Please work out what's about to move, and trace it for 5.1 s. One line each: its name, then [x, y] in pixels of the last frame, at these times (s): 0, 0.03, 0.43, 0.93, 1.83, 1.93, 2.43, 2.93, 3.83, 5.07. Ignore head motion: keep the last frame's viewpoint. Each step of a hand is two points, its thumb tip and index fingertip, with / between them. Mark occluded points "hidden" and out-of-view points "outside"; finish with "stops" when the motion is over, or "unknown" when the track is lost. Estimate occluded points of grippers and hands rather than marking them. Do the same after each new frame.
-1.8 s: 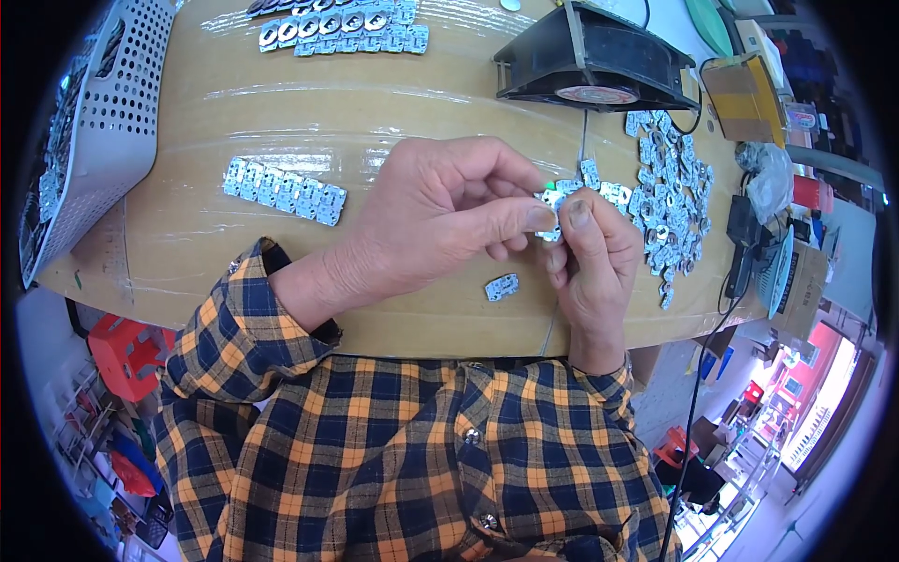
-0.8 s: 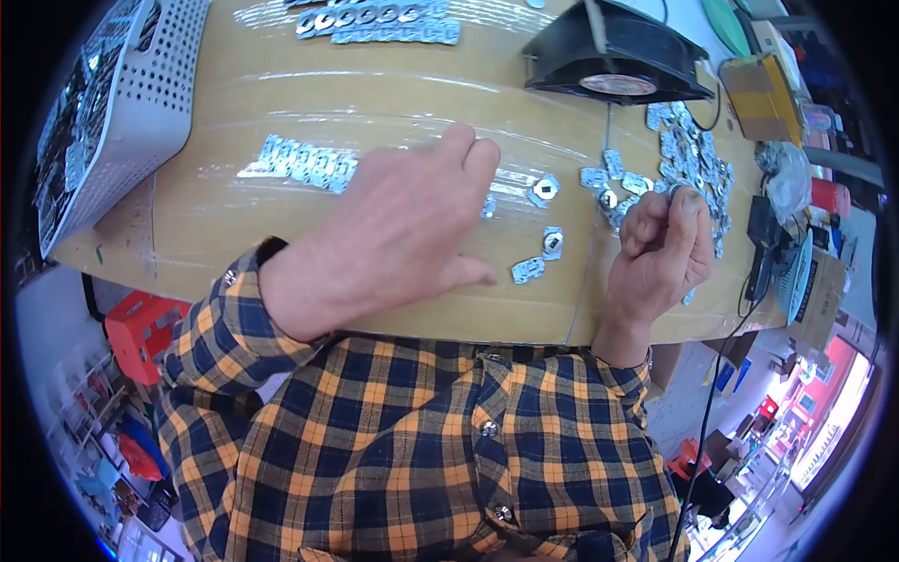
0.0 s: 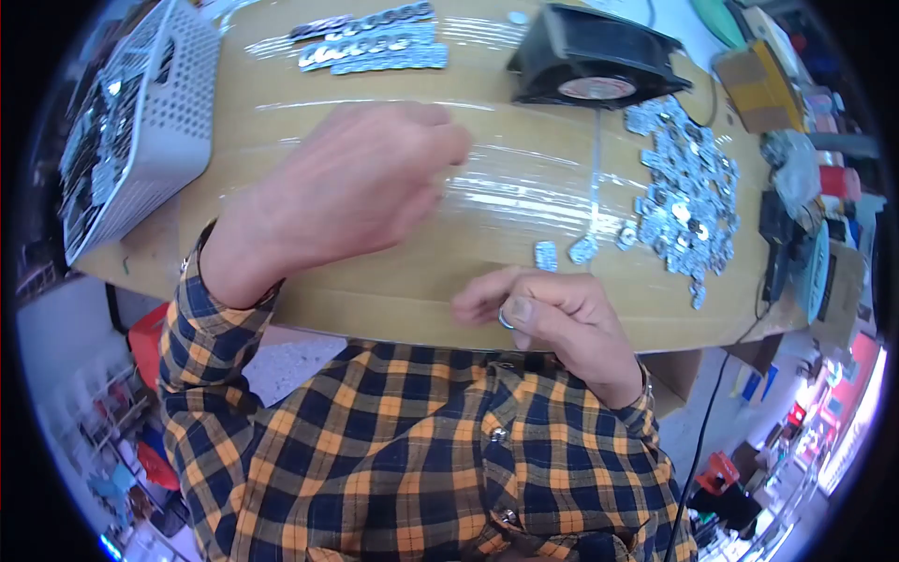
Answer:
strip of blue circuit boards: [367, 204] [369, 204] [398, 211] [520, 263] [481, 193] [487, 201] [514, 250] [525, 228] [551, 193] [535, 196]
small round metal tool: [506, 318] [503, 313] [529, 286] [563, 250] [547, 247] [549, 249] hidden hidden hidden hidden
left hand: [442, 194]/[459, 163] [398, 197]/[415, 166] [408, 213]/[397, 200] [525, 265]/[558, 249] [439, 145]/[451, 128] [444, 154]/[461, 134] [514, 250]/[528, 212] [540, 243]/[540, 237] [514, 202]/[543, 177] [519, 206]/[535, 190]
right hand: [544, 283]/[546, 321] [512, 300]/[520, 335] [619, 231]/[594, 255] [570, 250]/[553, 272] [555, 250]/[535, 263] [553, 249]/[534, 260] [575, 255]/[565, 282] [587, 210]/[580, 252] [583, 193]/[571, 228] [598, 186]/[592, 208]

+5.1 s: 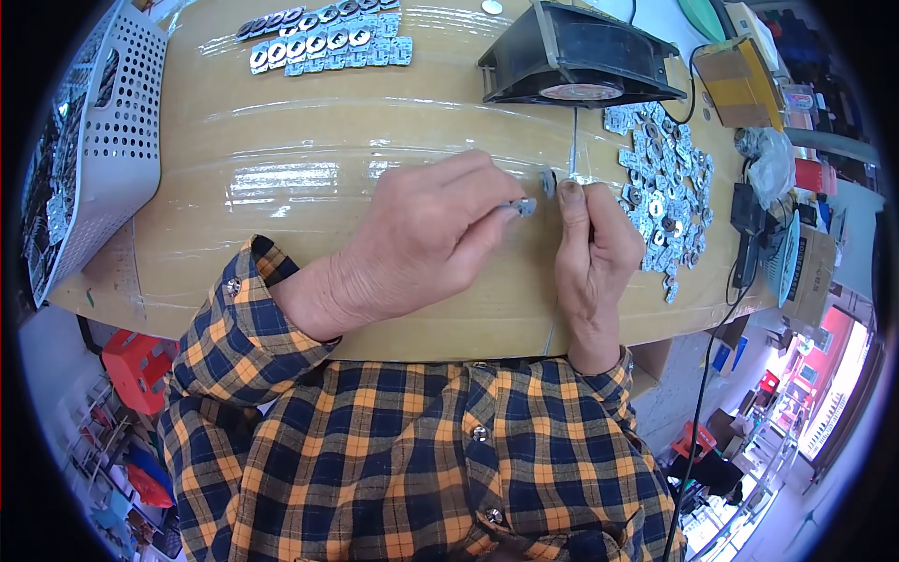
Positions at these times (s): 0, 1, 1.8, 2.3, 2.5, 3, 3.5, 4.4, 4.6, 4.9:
strip of blue circuit boards: [517, 208] [489, 230] [524, 220] [516, 212] [498, 196] [518, 209] [500, 208] [504, 225] [501, 211] [525, 211]
left hand: [496, 212]/[514, 198] [503, 239]/[501, 226] [498, 218]/[520, 207] [496, 209]/[513, 196] [495, 201]/[511, 184] [487, 208]/[515, 194] [500, 211]/[524, 197] [523, 224]/[527, 213] [529, 219]/[528, 215] [508, 214]/[522, 198]
right hand: [578, 190]/[569, 210] [536, 229]/[528, 250] [563, 208]/[549, 247] [546, 211]/[543, 231] [547, 208]/[542, 229] [554, 203]/[544, 233] [564, 199]/[557, 216] [561, 215]/[550, 241] [575, 200]/[565, 238] [568, 200]/[555, 232]

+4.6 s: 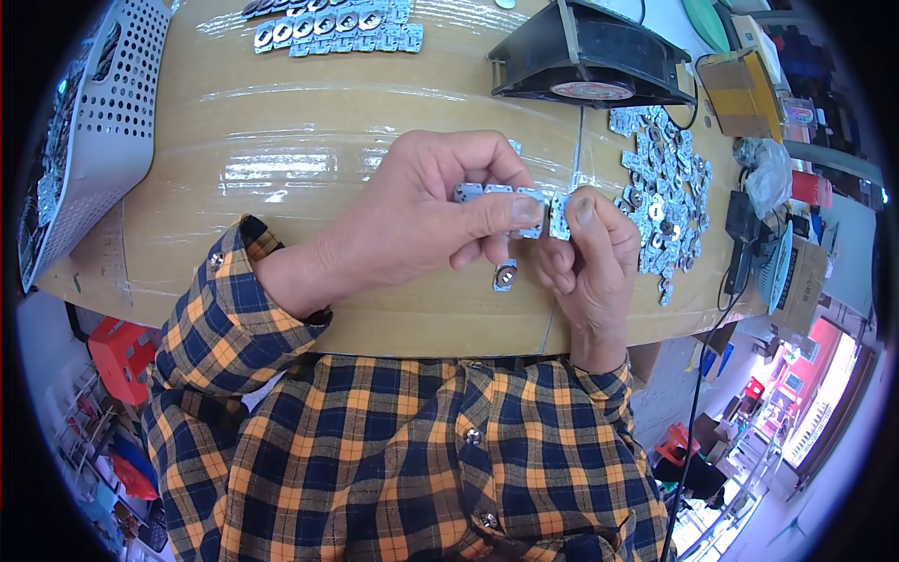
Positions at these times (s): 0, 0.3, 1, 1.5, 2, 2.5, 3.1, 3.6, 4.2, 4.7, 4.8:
strip of blue circuit boards: [506, 205] [529, 206] [540, 211] [517, 193] [521, 205] [517, 208] [518, 207] [522, 211] [524, 201] [525, 209] [527, 196]
left hand: [536, 213]/[534, 209] [513, 208]/[529, 192] [511, 209]/[536, 192] [503, 189]/[526, 179] [515, 200]/[542, 194] [515, 210]/[540, 203] [522, 205]/[530, 199] [536, 199]/[547, 195] [507, 202]/[541, 188] [509, 210]/[532, 194] [512, 204]/[535, 185]
right hand: [580, 197]/[569, 236] [573, 196]/[558, 229] [575, 196]/[559, 229] [562, 204]/[552, 218] [566, 215]/[551, 231] [562, 220]/[544, 244] [553, 217]/[538, 228] [587, 197]/[565, 236] [570, 201]/[560, 239] [579, 192]/[562, 222] [575, 193]/[557, 216]

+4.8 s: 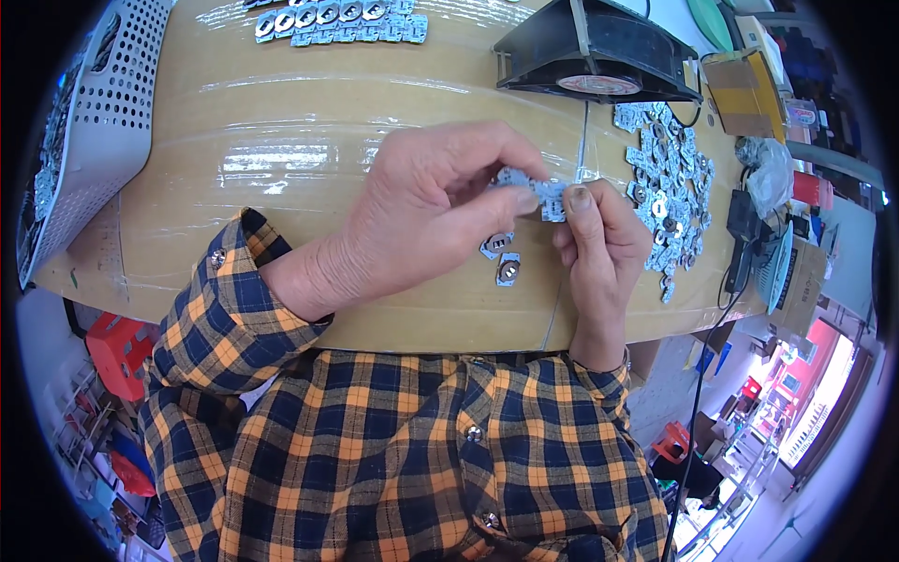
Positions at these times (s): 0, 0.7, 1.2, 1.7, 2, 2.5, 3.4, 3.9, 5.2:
strip of blue circuit boards: [531, 191] [539, 205] [544, 205] [548, 209] [546, 206] [533, 183] [552, 227] [552, 213] hidden
left hand: [516, 199]/[539, 180] [529, 201]/[543, 179] [538, 203]/[554, 189] [519, 203]/[545, 185] [520, 199]/[541, 182] [519, 186]/[538, 166] [540, 219]/[551, 209] [530, 235]/[529, 211] [292, 6]/outside
right hand: [579, 189]/[560, 212] [561, 211]/[546, 225] [589, 197]/[569, 239] [579, 196]/[564, 236] [577, 193]/[561, 233] [572, 202]/[559, 212] [582, 205]/[557, 249] [581, 196]/[564, 238] [704, 254]/[663, 269]

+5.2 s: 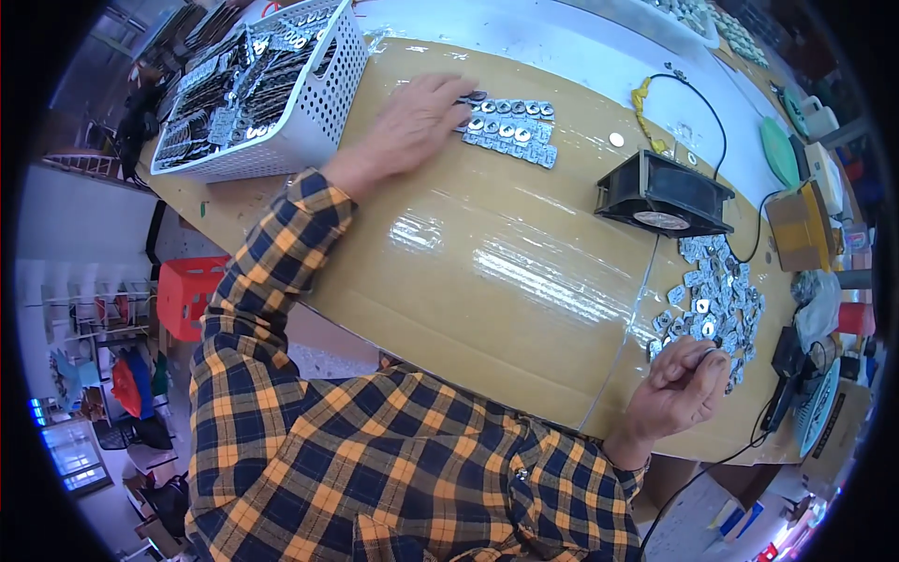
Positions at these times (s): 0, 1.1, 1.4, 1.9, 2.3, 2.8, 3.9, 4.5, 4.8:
strip of blue circuit boards: [471, 98] [559, 320] [561, 318] [601, 298] [609, 306] [603, 297] [598, 307] [594, 281] [598, 293]
small round metal tool: hidden [601, 341] hidden hidden hidden hidden hidden hidden [627, 313]
left hand: [471, 110]/[470, 92] [556, 324]/[572, 314] [569, 323]/[577, 317] [611, 301]/[616, 305] [602, 308]/[623, 297] [598, 301]/[618, 288] [590, 304]/[613, 290] [598, 286]/[612, 276] [602, 293]/[615, 285]
right hand: [724, 359]/[689, 370] [617, 332]/[597, 352] [603, 333]/[589, 350] [655, 307]/[629, 334] [642, 309]/[625, 335] [636, 309]/[616, 325] [631, 309]/[613, 327] [653, 306]/[643, 329] [637, 312]/[626, 326]

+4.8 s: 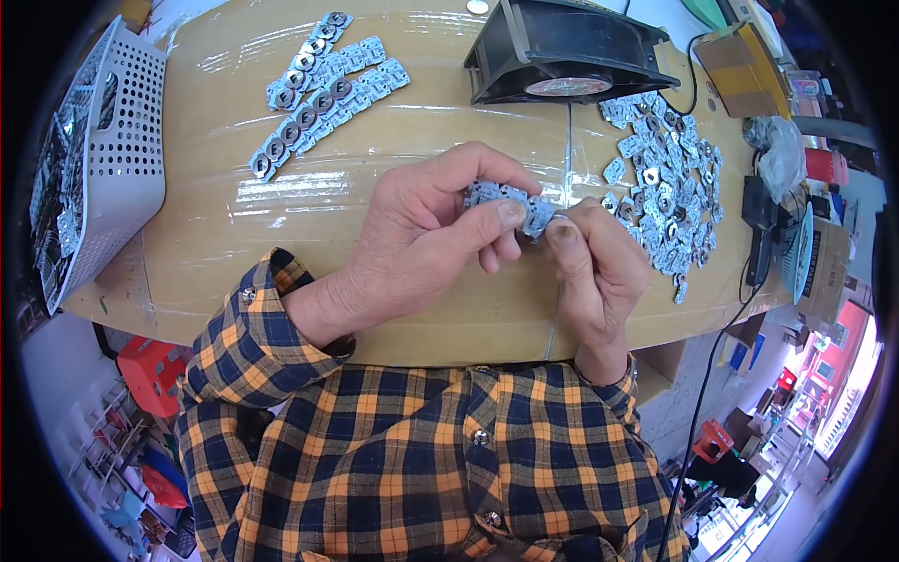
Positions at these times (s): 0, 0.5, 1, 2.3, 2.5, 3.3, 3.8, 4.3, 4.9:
strip of blue circuit boards: [511, 207] [526, 232] [529, 224] [535, 234] [523, 207] [527, 224] [534, 206] [532, 216] [536, 218]
left hand: [516, 210]/[531, 189] [523, 226]/[532, 208] [516, 228]/[537, 201] [513, 231]/[542, 216] [517, 213]/[527, 192] [522, 227]/[534, 212] [520, 211]/[541, 191] [513, 220]/[529, 197] [514, 212]/[532, 194]
right hand: [572, 216]/[563, 234] [560, 231]/[548, 254] [577, 220]/[562, 251] [593, 192]/[576, 219] [560, 220]/[549, 242] [550, 225]/[545, 247] [580, 197]/[559, 245] [565, 200]/[552, 242] [568, 206]/[557, 249]

